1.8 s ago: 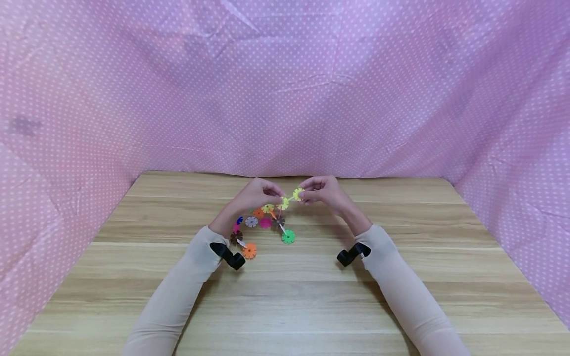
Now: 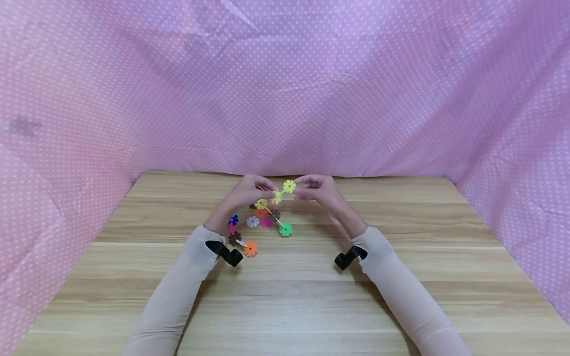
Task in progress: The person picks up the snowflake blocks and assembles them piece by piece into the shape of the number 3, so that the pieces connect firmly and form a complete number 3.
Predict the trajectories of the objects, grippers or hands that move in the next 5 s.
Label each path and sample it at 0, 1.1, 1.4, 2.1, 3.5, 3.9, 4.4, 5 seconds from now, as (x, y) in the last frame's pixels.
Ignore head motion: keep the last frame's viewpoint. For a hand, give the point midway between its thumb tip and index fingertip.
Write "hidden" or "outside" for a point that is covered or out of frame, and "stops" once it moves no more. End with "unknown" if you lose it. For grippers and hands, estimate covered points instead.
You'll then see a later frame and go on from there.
multicolored snowflake block assembly: (261, 204) (245, 191) (244, 191) (250, 197) (269, 211) (267, 216) (260, 218) (258, 217)
yellow snowflake block: (289, 186) (263, 167) (264, 168) (271, 174) (292, 191) (290, 194) (287, 197) (286, 197)
pink snowflake block: (266, 222) (266, 223) (266, 223) (285, 225) (303, 188) (300, 192) (297, 197) (296, 197)
left hand: (273, 194) (251, 179) (251, 179) (258, 185) (282, 197) stops
right hand: (293, 188) (262, 225) (262, 228) (282, 226) (302, 189) (298, 193) (295, 197) (293, 197)

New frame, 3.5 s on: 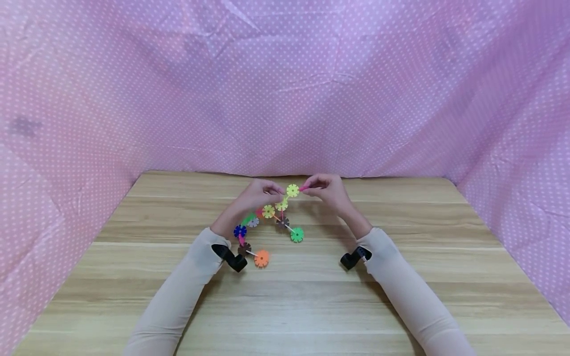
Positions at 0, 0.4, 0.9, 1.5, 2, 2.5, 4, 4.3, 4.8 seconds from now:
multicolored snowflake block assembly: (269, 212) (267, 216) (260, 218) (258, 217) (259, 218) (247, 220) (231, 221) (241, 217) (257, 215)
yellow snowflake block: (292, 191) (290, 194) (287, 197) (286, 197) (286, 197) (270, 196) (250, 193) (262, 192) (280, 193)
pink snowflake block: (303, 188) (300, 192) (297, 197) (296, 197) (294, 197) (279, 195) (257, 192) (270, 189) (289, 191)
orange snowflake block: (259, 212) (259, 212) (259, 212) (259, 212) (259, 212) hidden (270, 216) (287, 210) (300, 202)
left hand: (282, 197) (284, 195) (283, 195) (282, 195) (281, 195) (266, 194) (243, 192) (256, 190) (277, 190)
right hand: (302, 190) (298, 193) (295, 197) (293, 197) (292, 198) (289, 199) (268, 219) (283, 212) (296, 200)

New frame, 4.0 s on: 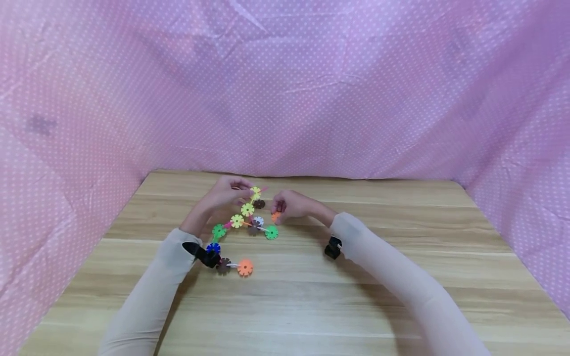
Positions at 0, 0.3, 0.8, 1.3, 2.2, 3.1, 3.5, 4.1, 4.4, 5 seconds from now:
multicolored snowflake block assembly: (237, 221) (247, 217) (262, 215) (264, 216) (264, 216) (264, 218) (264, 218) (265, 218) (260, 218) (236, 219)
yellow snowflake block: (256, 193) (268, 192) (286, 193) (289, 195) (288, 195) (289, 197) (290, 197) (288, 196) (284, 194) (254, 190)
pink snowflake block: (263, 192) (276, 189) (294, 191) (298, 196) (296, 194) (297, 195) (297, 195) (296, 194) (291, 193) (262, 185)
orange snowflake block: (275, 217) (292, 211) (306, 202) (310, 187) (305, 192) (305, 195) (305, 196) (303, 193) (299, 189) (269, 181)
left hand: (249, 192) (262, 190) (282, 190) (285, 192) (284, 192) (287, 195) (288, 195) (286, 194) (280, 192) (249, 187)
right hand: (273, 219) (288, 212) (301, 200) (308, 184) (304, 190) (306, 192) (305, 193) (303, 190) (300, 192) (279, 211)

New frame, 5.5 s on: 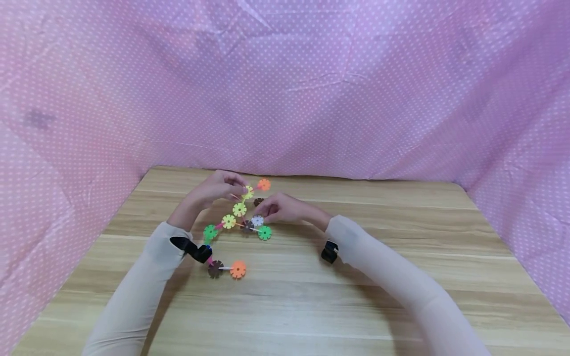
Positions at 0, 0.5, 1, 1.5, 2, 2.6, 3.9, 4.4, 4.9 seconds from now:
multicolored snowflake block assembly: (229, 222) (230, 222) (242, 220) (262, 217) (266, 218) (265, 219) (268, 224) (269, 226) (265, 232)
yellow snowflake block: (248, 193) (250, 194) (261, 192) (279, 189) (283, 191) (283, 192) (283, 196) (283, 198) (277, 202)
pink snowflake block: (256, 188) (258, 191) (269, 189) (287, 185) (290, 187) (290, 188) (291, 190) (290, 191) (284, 194)
orange snowflake block: (265, 185) (266, 188) (277, 186) (294, 182) (297, 182) (297, 183) (297, 185) (297, 186) (292, 189)
white snowflake block: (258, 221) (262, 223) (288, 219) (308, 193) (311, 186) (310, 187) (309, 186) (308, 187) (303, 189)
left hand: (243, 190) (246, 192) (257, 190) (276, 187) (280, 188) (279, 189) (280, 194) (286, 192) (285, 191)
right hand: (256, 220) (257, 225) (286, 218) (306, 192) (310, 186) (309, 188) (307, 188) (306, 189) (301, 192)

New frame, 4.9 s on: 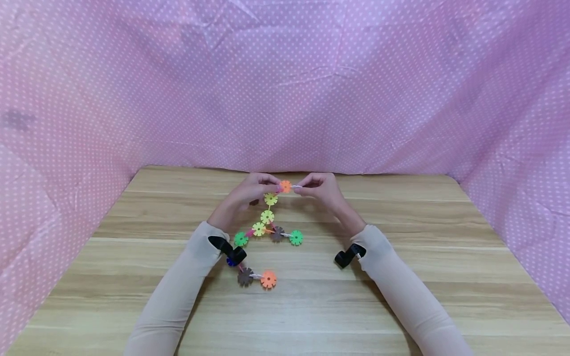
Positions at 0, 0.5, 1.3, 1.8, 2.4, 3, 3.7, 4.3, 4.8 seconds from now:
multicolored snowflake block assembly: (259, 229) (258, 236) (260, 239) (261, 239) (260, 240) (249, 236) stops
yellow snowflake block: (271, 199) (268, 203) (269, 206) (270, 206) (270, 206) (252, 201) (243, 200) stops
pink snowflake block: (278, 191) (275, 194) (276, 198) (277, 197) (277, 198) (258, 192) (248, 189) (248, 190) (252, 192)
orange snowflake block: (285, 186) (282, 189) (282, 191) (283, 191) (283, 192) (264, 185) (253, 182) (253, 183) (258, 185)
white snowflake block: (296, 186) (293, 188) (294, 191) (293, 191) (294, 191) (274, 183) (263, 180) (263, 180) (268, 183)
brown snowflake block: (254, 202) (254, 202) (254, 202) (254, 202) (254, 202) (254, 202) (254, 202) (253, 201) (265, 205)
left hand: (279, 188) (277, 188) (278, 190) (279, 190) (279, 191) (259, 184) (248, 181) (247, 182) (253, 184)
right hand: (294, 189) (291, 190) (291, 192) (291, 192) (290, 192) (286, 190) (260, 201) (252, 203) (264, 210)

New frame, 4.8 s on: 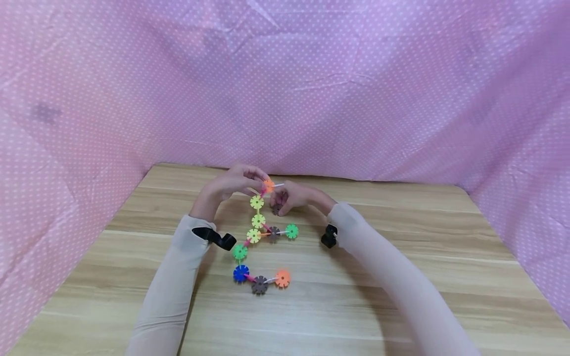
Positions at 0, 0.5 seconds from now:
brown snowflake block: (275, 207) (296, 211)
left hand: (264, 185) (275, 186)
right hand: (274, 212) (292, 210)

